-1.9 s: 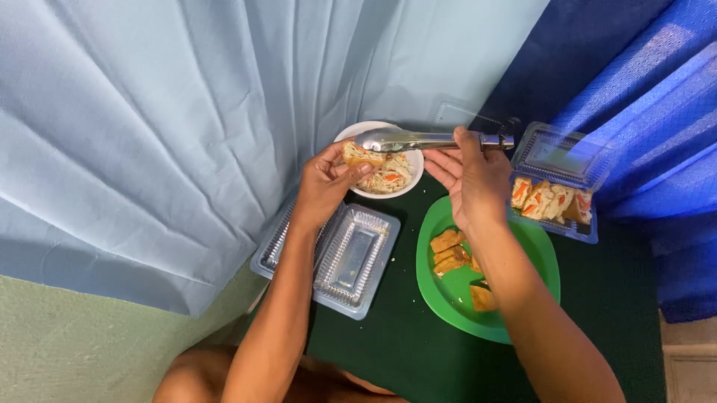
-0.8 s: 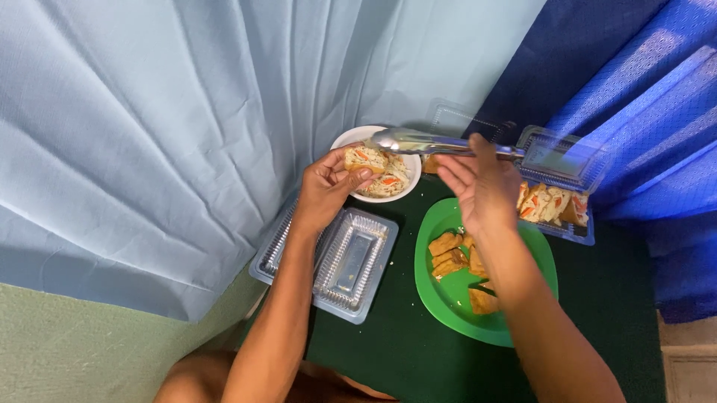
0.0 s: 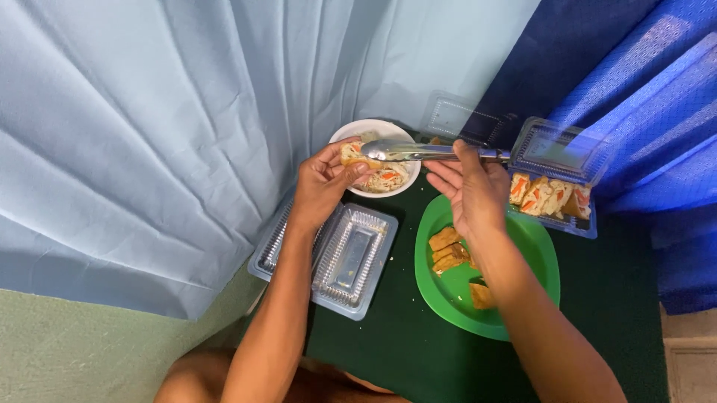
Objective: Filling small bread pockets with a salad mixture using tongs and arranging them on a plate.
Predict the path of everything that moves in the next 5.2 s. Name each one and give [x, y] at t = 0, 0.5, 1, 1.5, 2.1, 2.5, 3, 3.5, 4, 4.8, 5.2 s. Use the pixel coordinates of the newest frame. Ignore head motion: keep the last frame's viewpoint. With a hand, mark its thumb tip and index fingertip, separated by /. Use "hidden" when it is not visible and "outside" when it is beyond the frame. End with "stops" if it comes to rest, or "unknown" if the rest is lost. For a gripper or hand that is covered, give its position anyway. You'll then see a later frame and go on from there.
metal tongs: [435, 152] [419, 142] [435, 130] [416, 140] [419, 128] [430, 136] [441, 140] [444, 153] [446, 161] [460, 134] [462, 120]
salad-filled bread pocket: [357, 156] [342, 143] [341, 143] [341, 142] [341, 141] [341, 143] [343, 144] [344, 144] [346, 144] [349, 147] [353, 149]
left hand: [367, 166]/[357, 139] [349, 151]/[332, 129] [350, 148]/[332, 127] [352, 148]/[333, 127] [349, 149]/[331, 128] [348, 150]/[330, 129] [351, 152]/[333, 132] [354, 152]/[335, 132] [356, 154]/[333, 130] [356, 160]/[342, 138] [357, 164]/[346, 139]
right hand: [459, 140]/[462, 152] [410, 139]/[432, 129] [435, 121]/[455, 113] [412, 135]/[425, 130] [419, 122]/[434, 117] [427, 135]/[443, 130] [439, 138]/[455, 129] [445, 149]/[462, 143] [445, 168]/[452, 149] [464, 146]/[471, 120] [462, 131]/[475, 103]

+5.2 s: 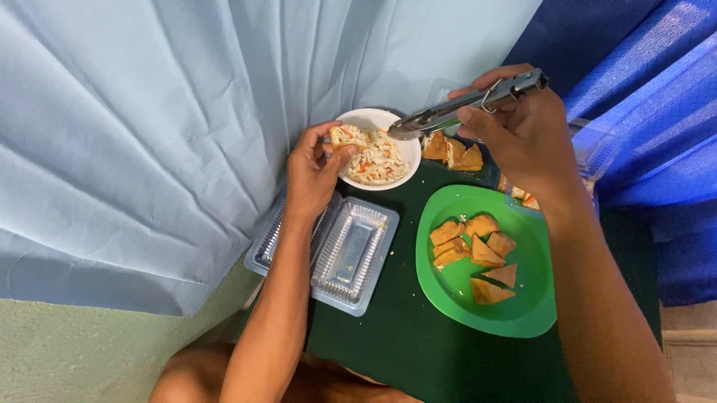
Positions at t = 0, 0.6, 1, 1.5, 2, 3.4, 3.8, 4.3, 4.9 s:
metal tongs: [465, 106] [454, 108] [444, 109] [453, 133] [448, 138] [475, 122] [436, 138] [432, 136] [418, 142]
salad-filled bread pocket: [350, 138] [351, 139] [350, 139] [343, 137] [344, 137] [361, 149] [354, 148] [352, 150] [358, 153]
left hand: [354, 153]/[342, 127] [352, 154]/[342, 126] [353, 154]/[344, 128] [350, 152]/[334, 136] [352, 153]/[335, 139] [359, 163]/[354, 133] [362, 160]/[350, 129] [360, 159]/[349, 132] [361, 161]/[353, 136]
right hand: [464, 118]/[480, 88] [451, 120]/[470, 86] [445, 123]/[463, 86] [464, 137]/[487, 118] [450, 145]/[478, 124] [496, 120]/[518, 104] [467, 124]/[469, 136] [458, 120]/[465, 131] [448, 126]/[451, 137]

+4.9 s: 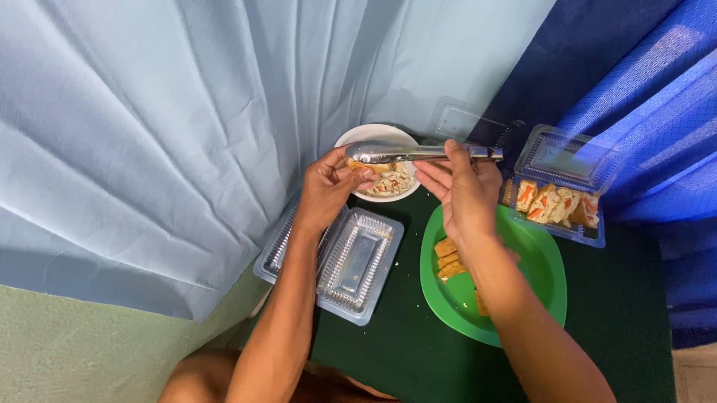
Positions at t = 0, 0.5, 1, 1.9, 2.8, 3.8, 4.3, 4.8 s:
metal tongs: [423, 153] [451, 147] [436, 162] [437, 148] [439, 149] [471, 153] [437, 152] [417, 145]
left hand: [369, 171]/[362, 148] [370, 168]/[363, 148] [367, 168]/[360, 149] [370, 170]/[361, 143] [373, 172]/[365, 148] [369, 172]/[358, 143] [372, 175]/[360, 149] [372, 176]/[363, 162]
right hand: [452, 138]/[455, 149] [477, 142]/[501, 134] [431, 173]/[458, 153] [475, 140]/[472, 150] [475, 140]/[476, 150] [492, 146]/[511, 138] [443, 157]/[477, 138] [419, 147]/[445, 129]

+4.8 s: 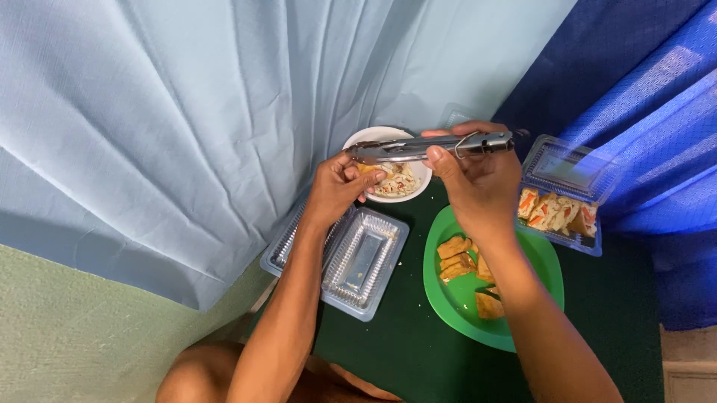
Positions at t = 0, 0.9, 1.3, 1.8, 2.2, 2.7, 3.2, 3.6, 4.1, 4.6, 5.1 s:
metal tongs: [430, 147] [438, 141] [453, 134] [451, 137] [473, 130] [480, 124] [439, 179] [414, 179] [432, 173] [409, 185] [407, 185]
salad-filled bread pocket: [371, 166] [373, 168] [378, 172] [379, 174] [381, 168] [381, 168] [363, 147] stops
left hand: [380, 177]/[371, 163] [380, 177]/[372, 160] [381, 182]/[373, 156] [384, 184]/[374, 156] [381, 184]/[379, 154] [380, 183]/[378, 154] [369, 161]/[359, 136] [373, 156]/[357, 133] stops
right hand: [433, 148]/[459, 133] [446, 141]/[469, 124] [462, 136]/[485, 110] [464, 132]/[482, 114] [490, 128]/[510, 100] [492, 127]/[518, 92] [448, 191]/[463, 160] [411, 186]/[425, 159] [440, 178]/[454, 152] [403, 189]/[414, 166] [400, 193]/[411, 164]

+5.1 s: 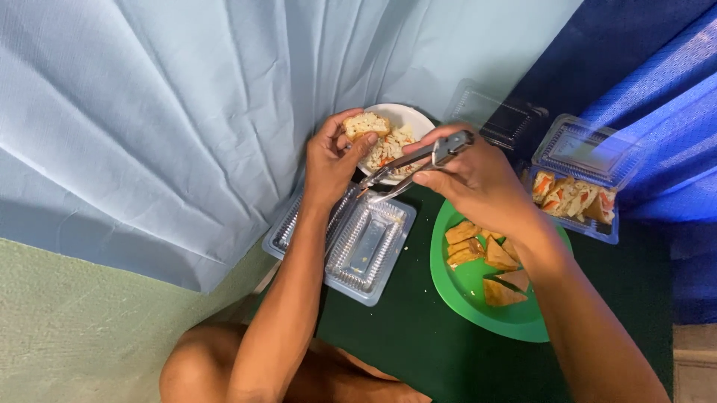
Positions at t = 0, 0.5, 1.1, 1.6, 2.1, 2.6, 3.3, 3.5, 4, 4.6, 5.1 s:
metal tongs: [414, 168] [409, 186] [413, 202] [420, 189] [476, 120] [476, 112] [479, 115] [480, 111] [473, 129] [482, 113] [447, 138]
left hand: [380, 136]/[363, 108] [382, 137]/[365, 110] [381, 138]/[365, 111] [380, 137]/[364, 110] [377, 150]/[372, 122] [377, 152]/[372, 125] [378, 154]/[373, 126] [377, 152]/[372, 127] [374, 150]/[369, 127] [375, 152]/[370, 126] [369, 133]/[349, 105]
right hand: [407, 177]/[419, 145] [411, 200]/[415, 166] [416, 217]/[420, 190] [423, 205]/[431, 179] [479, 135]/[514, 101] [490, 121]/[522, 88] [487, 129]/[517, 89] [485, 128]/[519, 85] [473, 153]/[511, 111] [491, 130]/[531, 93] [445, 132]/[471, 124]

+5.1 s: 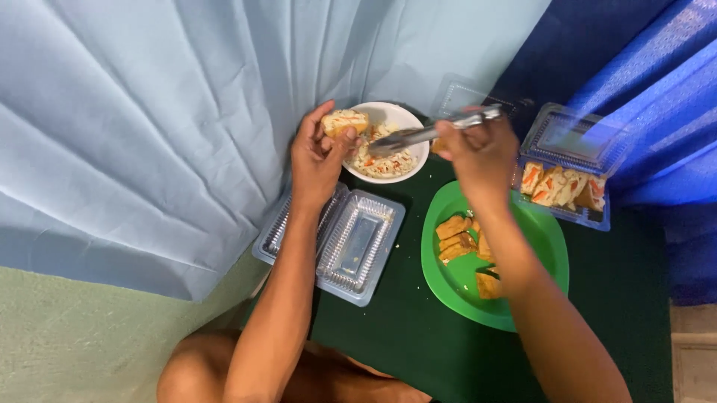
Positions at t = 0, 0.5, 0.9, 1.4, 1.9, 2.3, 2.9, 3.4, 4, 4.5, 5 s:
metal tongs: [432, 131] [444, 114] [451, 118] [460, 150] [450, 152] [459, 154] [461, 154] [450, 143] [460, 145] [441, 155] [438, 157]
salad-filled bread pocket: [345, 122] [347, 120] [349, 124] [351, 123] [352, 122] [351, 122] [352, 123] [369, 127] [363, 126] [374, 150] [377, 153]
left hand: [353, 131]/[332, 104] [355, 128]/[333, 100] [356, 132]/[334, 102] [362, 133]/[339, 102] [362, 131]/[342, 105] [361, 132]/[340, 106] [361, 135]/[339, 106] [377, 144]/[361, 118] [369, 143]/[348, 111] [382, 159]/[368, 115] [378, 160]/[372, 128]
right hand: [429, 126]/[456, 115] [445, 116]/[451, 118] [446, 108]/[473, 100] [466, 147]/[491, 145] [453, 152]/[476, 150] [471, 153]/[491, 152] [476, 153]/[501, 155] [496, 151]/[491, 162] [500, 152]/[510, 157] [484, 154]/[484, 169] [476, 155]/[472, 166]

